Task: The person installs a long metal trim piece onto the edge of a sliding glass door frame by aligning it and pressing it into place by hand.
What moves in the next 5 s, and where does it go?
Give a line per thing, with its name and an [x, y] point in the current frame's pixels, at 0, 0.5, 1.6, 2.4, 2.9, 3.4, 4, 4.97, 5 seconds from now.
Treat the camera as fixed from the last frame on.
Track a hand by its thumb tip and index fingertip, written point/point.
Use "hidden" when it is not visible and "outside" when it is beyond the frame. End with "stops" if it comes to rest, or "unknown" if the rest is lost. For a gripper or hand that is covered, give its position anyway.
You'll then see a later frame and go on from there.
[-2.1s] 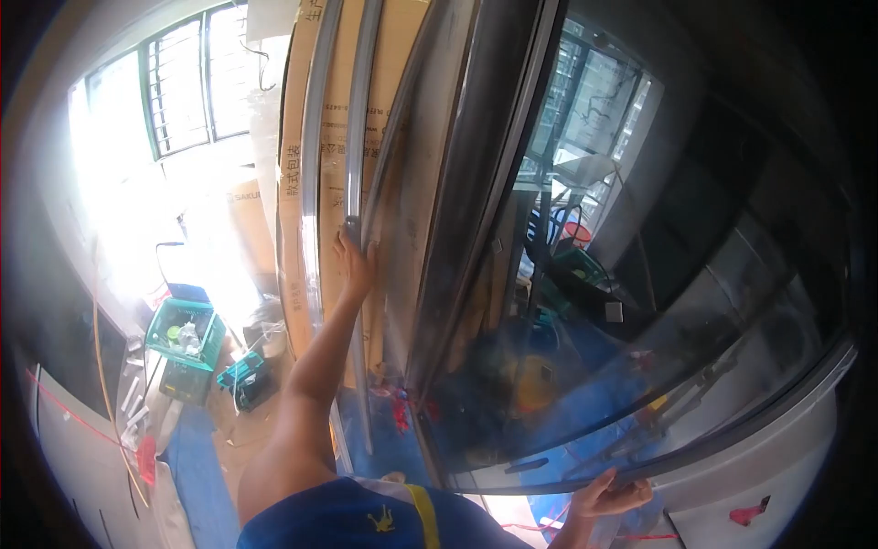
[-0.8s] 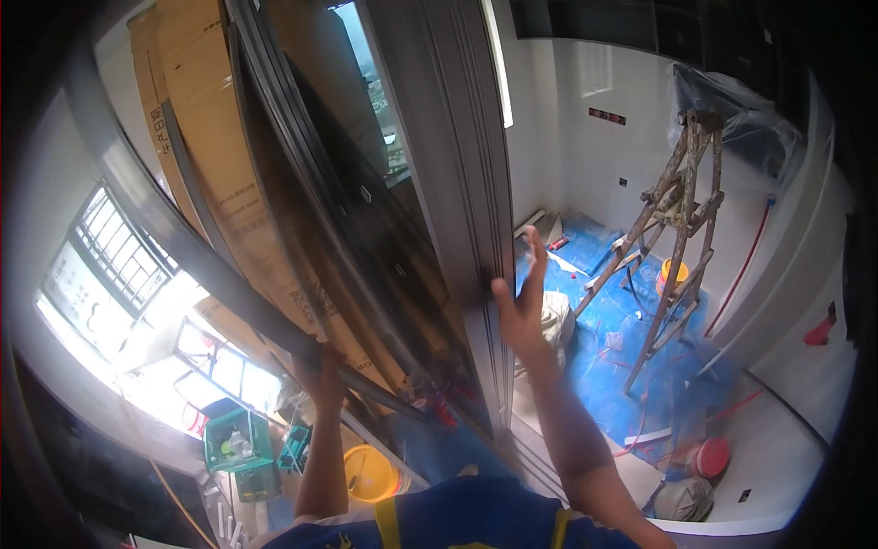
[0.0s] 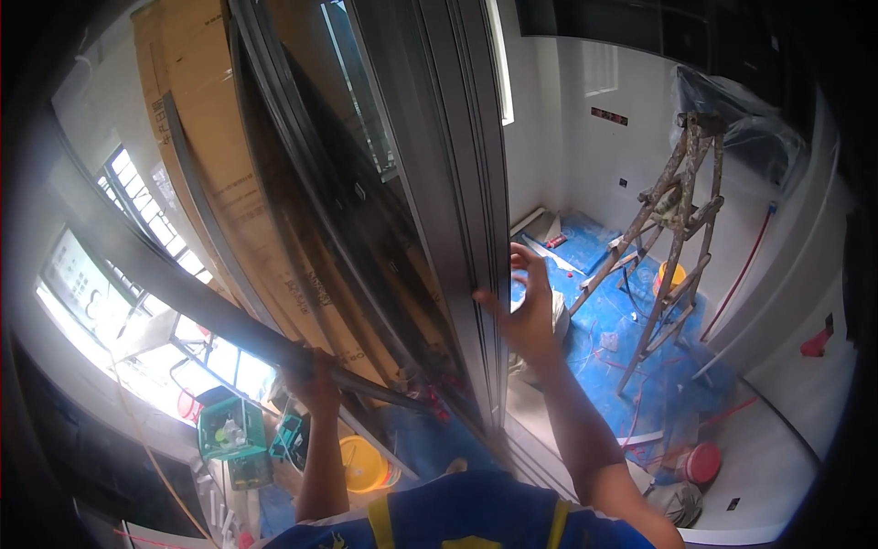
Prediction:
long dark grey metal trim strip: [261, 339] [277, 325] [295, 317] [289, 294] [295, 286] [306, 273] [306, 277] [305, 292] [305, 292]
grey-framed sliding glass door panel: [391, 220] [398, 233] [566, 293] [493, 306] [527, 311] [627, 353] [666, 402] [686, 391] [692, 396]
grey-framed sliding glass door panel: [460, 185] hidden [547, 231] [487, 239] [502, 251] [551, 266] [598, 266] [605, 272] [605, 276]
left hand: [318, 352]/[304, 346] [326, 343]/[309, 333] [333, 333]/[316, 321] [296, 307]/[312, 312] [317, 293]/[317, 301] [327, 284]/[323, 287] [329, 287]/[327, 288] [330, 296]/[332, 298] [328, 297]/[331, 299]
right hand: [476, 291]/[512, 254] [466, 328]/[490, 289] [629, 472]/[665, 415] [650, 492]/[662, 437] [666, 477]/[682, 464] [723, 519]/[744, 496] unknown

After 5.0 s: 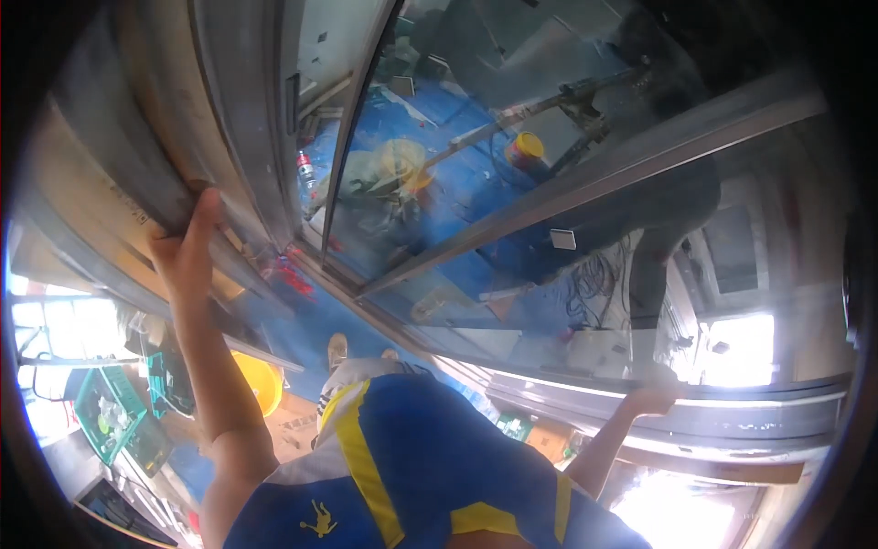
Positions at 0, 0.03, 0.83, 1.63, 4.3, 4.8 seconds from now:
long dark grey metal trim strip: [162, 199] [162, 199] [202, 168] [210, 163] [413, 493] [499, 486]
grey-framed sliding glass door panel: [631, 288] [633, 292] [604, 337] [591, 380] [711, 403] [711, 403]
grey-framed sliding glass door panel: [535, 151] [532, 154] [529, 171] stops
left hand: [211, 192]/[209, 192] [208, 195]/[208, 195] [243, 170]/[241, 167] [242, 158]/[238, 137] [345, 465]/[360, 472] [454, 450]/[456, 461]
right hand: [682, 387]/[664, 381] [682, 387]/[664, 381] [631, 291]/[651, 256] [690, 330]/[693, 330] unknown

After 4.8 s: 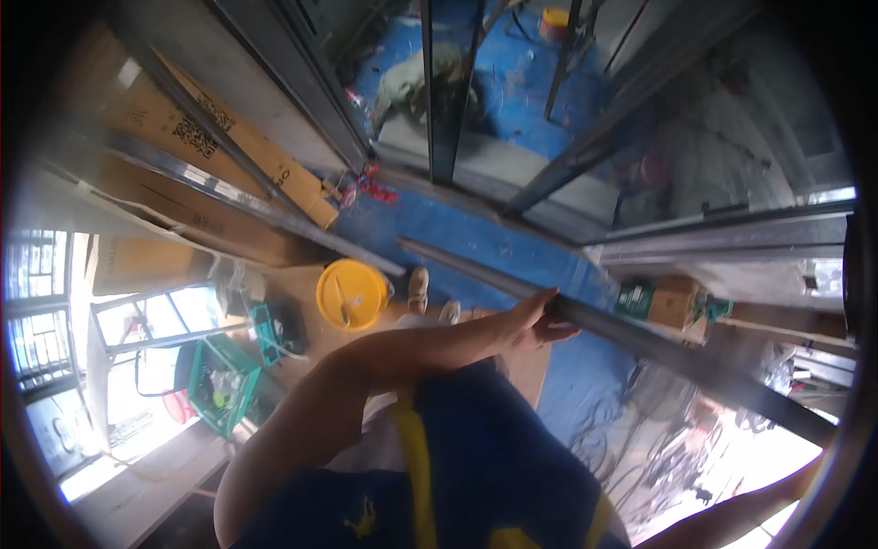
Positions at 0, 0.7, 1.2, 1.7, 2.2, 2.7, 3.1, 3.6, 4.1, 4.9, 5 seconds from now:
long dark grey metal trim strip: [617, 331] [673, 392] [672, 379] [724, 354] [744, 307] [782, 281] [796, 274] [803, 344] [731, 458] [753, 412] [750, 417]
grey-framed sliding glass door panel: [713, 144] [713, 144] [713, 144] [713, 144] [713, 144] [713, 144] [713, 144] [713, 144] [818, 201] [805, 183] [810, 179]
grey-framed sliding glass door panel: [528, 89] outside outside outside outside outside outside outside stops
left hand: [558, 289]/[565, 307] [461, 11]/outside [485, 34]/[439, 5] [503, 44]/[455, 10] [517, 53]/[471, 14] [517, 54]/[473, 17] [513, 48]/[467, 12] [695, 159]/[711, 105] [745, 203]/[757, 135] [734, 173]/[760, 134] [728, 146]/[755, 117]

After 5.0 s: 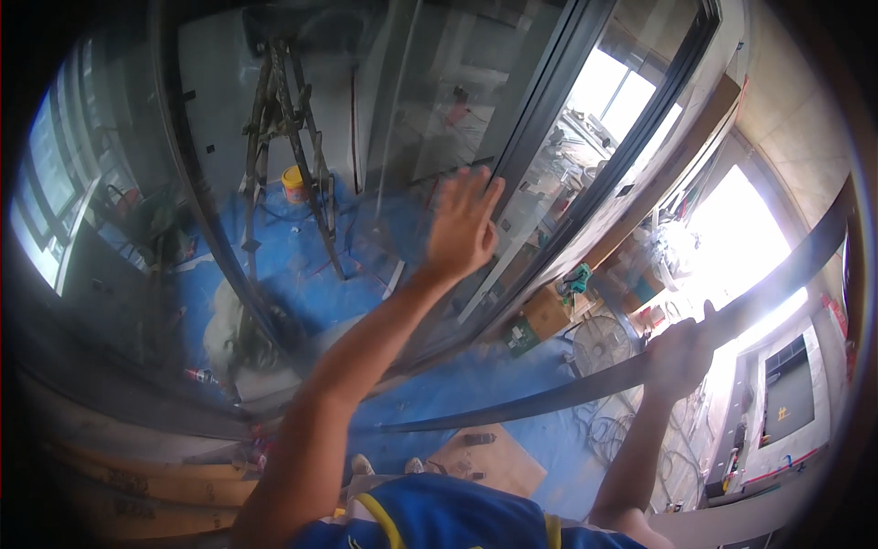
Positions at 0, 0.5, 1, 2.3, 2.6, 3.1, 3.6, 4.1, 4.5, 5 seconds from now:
long dark grey metal trim strip: [658, 361] [661, 350] [674, 358] [659, 279] [648, 231] [664, 223] [655, 206] [662, 221] [659, 218] [662, 227]
grey-framed sliding glass door panel: [565, 178] [564, 187] [571, 204] [696, 197] stops
left hand: [484, 222]/[488, 179] [503, 179]/[535, 150] [479, 170]/[498, 144] [572, 167]/[590, 133] unknown
right hand: [702, 334]/[706, 298] [693, 328]/[689, 294] [695, 343]/[693, 312] [660, 299]/[635, 263] [628, 274]/[607, 238] [600, 267]/[582, 229] [573, 259]/[571, 222] [578, 273]/[573, 236] stops

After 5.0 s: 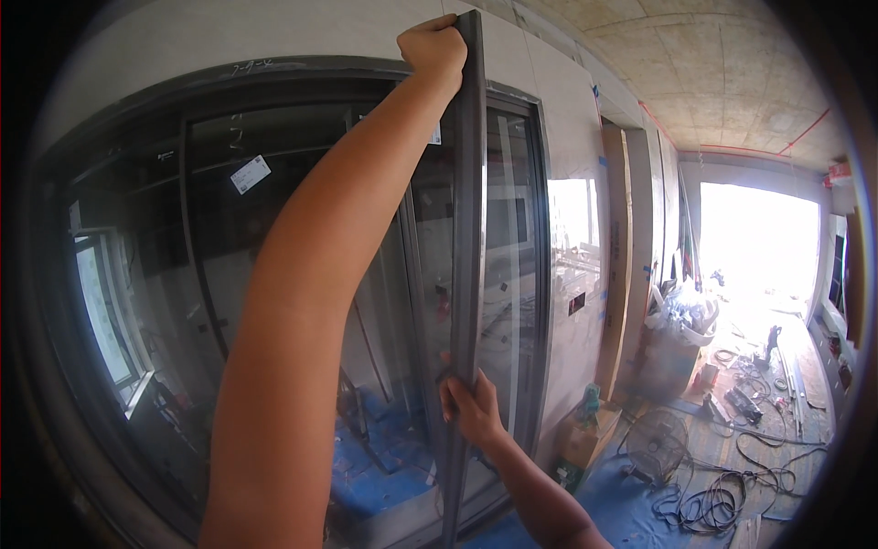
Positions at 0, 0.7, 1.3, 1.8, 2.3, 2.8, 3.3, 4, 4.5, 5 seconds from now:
long dark grey metal trim strip: [466, 323] [462, 323] [457, 318] [459, 314] [464, 312] [504, 348] [498, 373] [513, 434] [576, 461] outside
clear protective film strip: hidden hidden hidden hidden [470, 185] [473, 405] outside [436, 533] outside outside
left hand: [449, 35]/[455, 19] [449, 21]/[449, 18] [450, 22]/[440, 33] [459, 14]/[450, 19] [456, 42]/[454, 47] [434, 491]/[424, 483] outside outside [484, 530]/[478, 536] outside
right hand: [453, 380]/[446, 358] [450, 379]/[443, 360] [445, 380]/[439, 360] [446, 378]/[440, 355] [453, 368]/[447, 349] [511, 347]/[495, 329] [491, 315]/[489, 323] [505, 431]/[490, 441] [617, 406]/[603, 410] [818, 327]/[812, 343]

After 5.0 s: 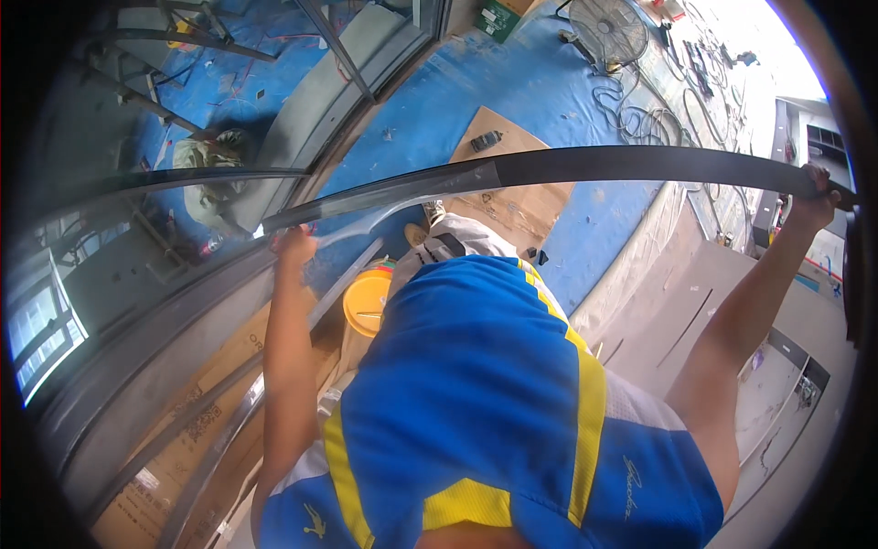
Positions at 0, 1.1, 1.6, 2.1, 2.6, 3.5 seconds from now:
long dark grey metal trim strip: [549, 166] [661, 228] [625, 219] [561, 199] [566, 182] [597, 169]
clear protective film strip: [364, 224] hidden hidden [565, 301] [105, 456] [431, 405]
left hand: [319, 237]/[310, 230] [620, 235]/[621, 233] [611, 233]/[611, 230] [96, 87]/[121, 98] unknown
right hand: [834, 186]/[826, 184] [652, 214]/[642, 209] [613, 213]/[602, 205] [606, 200]/[593, 194] [604, 167]/[585, 161] [605, 173]/[610, 171]

